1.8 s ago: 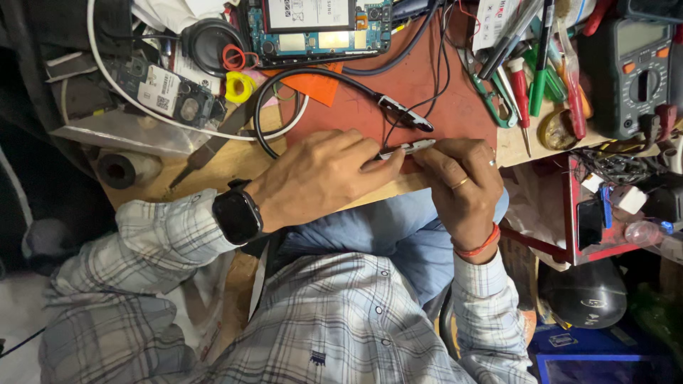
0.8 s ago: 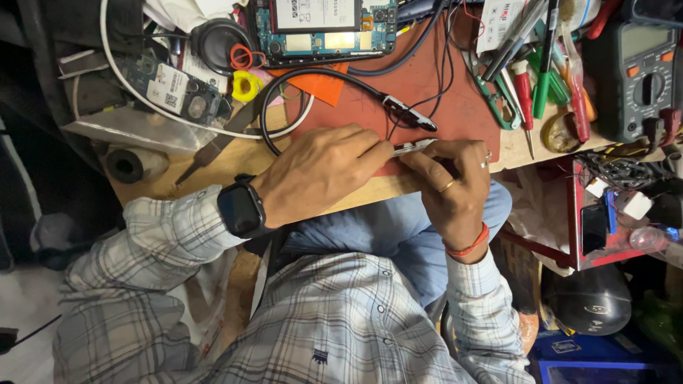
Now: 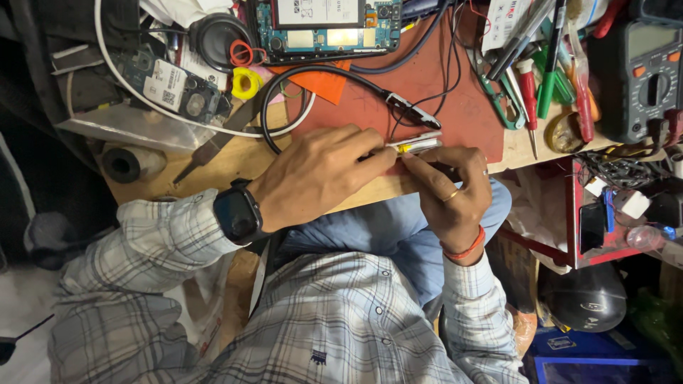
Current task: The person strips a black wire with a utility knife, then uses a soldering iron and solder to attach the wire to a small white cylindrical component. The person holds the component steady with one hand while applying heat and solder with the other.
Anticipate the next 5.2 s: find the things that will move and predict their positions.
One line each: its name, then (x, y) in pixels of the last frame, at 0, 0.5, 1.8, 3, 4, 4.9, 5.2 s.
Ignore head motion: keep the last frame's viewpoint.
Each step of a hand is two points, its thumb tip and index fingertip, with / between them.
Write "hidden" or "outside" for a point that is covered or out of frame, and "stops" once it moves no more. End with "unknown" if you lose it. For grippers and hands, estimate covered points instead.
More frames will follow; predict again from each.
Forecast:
small white battery with yellow tape: (418, 146) (413, 150) (413, 183) (404, 182) (406, 179) (415, 175) (425, 165)
silver-white plastic casing half: (416, 138) (415, 134) (415, 133) (421, 139) (472, 115) stops
silver-white plastic casing half: (420, 143) (419, 144) (425, 154) (415, 157) (413, 158) (426, 145) (424, 142)
left hand: (366, 173)/(385, 152) (388, 169)/(391, 139) (376, 176)/(407, 155) (396, 172)/(392, 138) (397, 168)/(396, 120) (395, 171)/(407, 142) (395, 174)/(395, 157)
right hand: (410, 170)/(409, 156) (423, 153)/(432, 144) (413, 189)/(426, 187) (426, 147)/(428, 129) (425, 154)/(434, 160) (410, 181)/(419, 169) (438, 165)/(440, 162)

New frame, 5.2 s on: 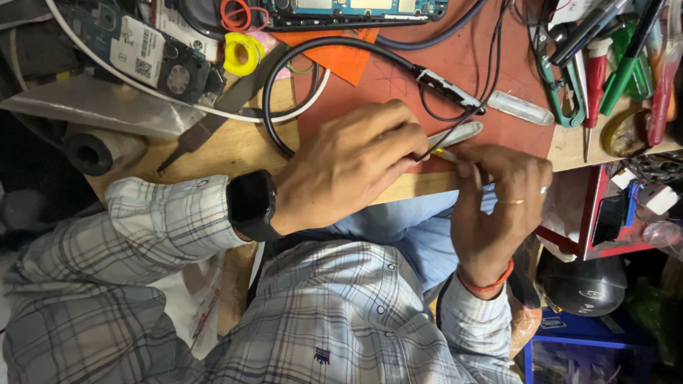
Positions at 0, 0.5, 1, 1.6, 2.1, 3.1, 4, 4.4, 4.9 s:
small white battery with yellow tape: (449, 157) (447, 146) (446, 131) (442, 125) (444, 124) (432, 148) (430, 153) (433, 156) (437, 158)
silver-white plastic casing half: (456, 134) (439, 138) (436, 153) (438, 152) (439, 155) (513, 100) stops
left hand: (415, 167)/(418, 149) (392, 170)/(410, 155) (387, 177)/(409, 163) (395, 185)/(412, 177) (398, 165)/(421, 142) (398, 153)/(408, 110) (410, 129)/(418, 109) (404, 141)/(411, 133) (401, 145)/(406, 134)
right hand: (463, 157)/(468, 156) (454, 144)/(461, 136) (453, 135)/(467, 108) (450, 152)/(464, 145) (450, 167)/(457, 157) (436, 145)/(439, 136) (435, 163)/(441, 154) (418, 160)/(437, 158) (431, 152)/(458, 150)

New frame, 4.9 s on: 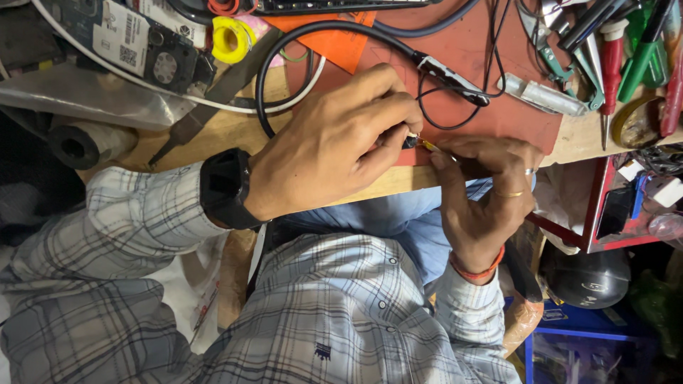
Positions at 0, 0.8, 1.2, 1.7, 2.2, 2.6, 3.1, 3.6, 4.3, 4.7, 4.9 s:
small white battery with yellow tape: (439, 150) (451, 140) (449, 134) (428, 139) (420, 129) (420, 127) (420, 122) (422, 127) (422, 132) (413, 141) (413, 145)
green thread snips: (551, 57) (551, 57) (551, 57) (551, 57) (558, 61) (597, 60) (556, 180) (459, 190) (457, 190) stops
left hand: (401, 136)/(406, 125) (415, 159)/(415, 131) (431, 148)/(425, 128) (422, 155)/(436, 127) (410, 142)/(427, 119) (416, 139)/(425, 122) (412, 135)/(418, 114) (415, 132)/(422, 116) (413, 135)/(426, 118) (411, 161)/(434, 147) (406, 163)/(426, 150)
right hand: (433, 144)/(461, 142) (466, 137)/(477, 140) (459, 128)/(502, 97) (439, 134)/(475, 129) (588, 109)/(596, 85) (647, 109)/(651, 84) (559, 191)/(568, 157) (452, 193)/(449, 173) (449, 190)/(443, 176) (447, 192)/(437, 183) (451, 193)/(438, 182)

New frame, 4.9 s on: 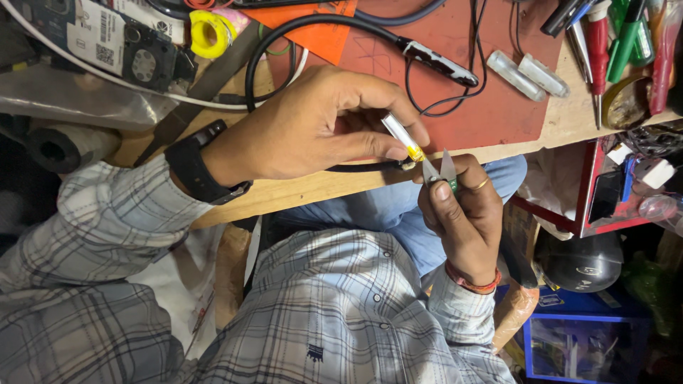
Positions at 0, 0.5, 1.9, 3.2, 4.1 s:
small white battery with yellow tape: (402, 135) (398, 139) (399, 141) (406, 128) (431, 118)
green thread snips: (445, 182) (445, 183) (464, 175) (424, 202) (465, 162)
left hand: (396, 154)/(416, 140) (395, 155)/(412, 142) (399, 155)/(413, 140) (415, 145)/(428, 119) (405, 134)/(408, 121)
right hand: (442, 182)/(430, 173) (433, 180)/(423, 171) (417, 167)/(435, 167) (411, 163)/(419, 159) (436, 142)/(448, 121)

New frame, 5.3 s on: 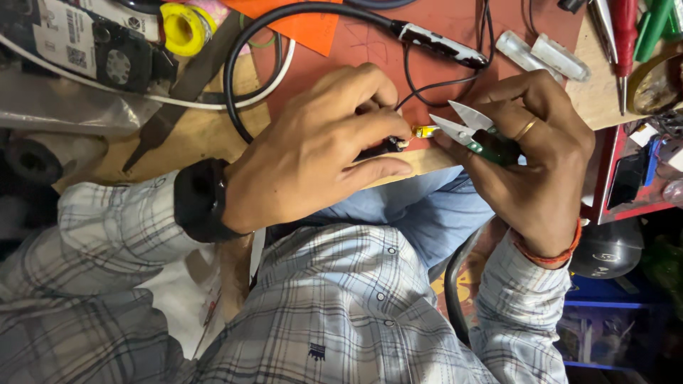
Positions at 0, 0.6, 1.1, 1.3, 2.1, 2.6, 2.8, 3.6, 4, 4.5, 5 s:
green thread snips: (482, 139) (483, 137) (481, 136) (479, 136) (551, 59) (561, 50) stops
left hand: (401, 174)/(398, 138) (406, 152)/(408, 122) (404, 143)/(404, 121) (402, 143)/(399, 123) (408, 163)/(403, 138) (404, 165)/(405, 145) (400, 160)/(408, 147) (392, 168)/(401, 154) (394, 166)/(401, 153) (394, 175)/(403, 160) (381, 160)/(389, 152)
right hand: (444, 140)/(463, 101) (441, 141)/(460, 102) (442, 142)/(461, 103) (440, 142)/(462, 105) (531, 84)/(571, 74) (420, 150)/(425, 137) (422, 152)/(427, 145) (423, 156)/(427, 151) (435, 156)/(432, 148) (420, 149)/(426, 146) (627, 122)/(655, 107)

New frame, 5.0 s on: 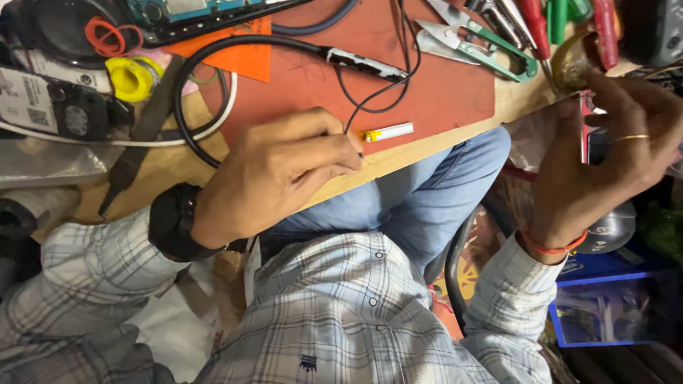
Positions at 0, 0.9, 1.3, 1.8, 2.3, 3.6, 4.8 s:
left hand: (345, 168)/(350, 160) (358, 166)/(357, 158) (360, 167)/(360, 156) (364, 169)/(360, 160) (363, 169)/(363, 158) stops
right hand: (569, 98)/(589, 81) (567, 112)/(572, 90) (429, 158)/(441, 149) (387, 150)/(397, 143) (399, 149)/(404, 150) (439, 151)/(455, 141) (386, 158)/(401, 157)

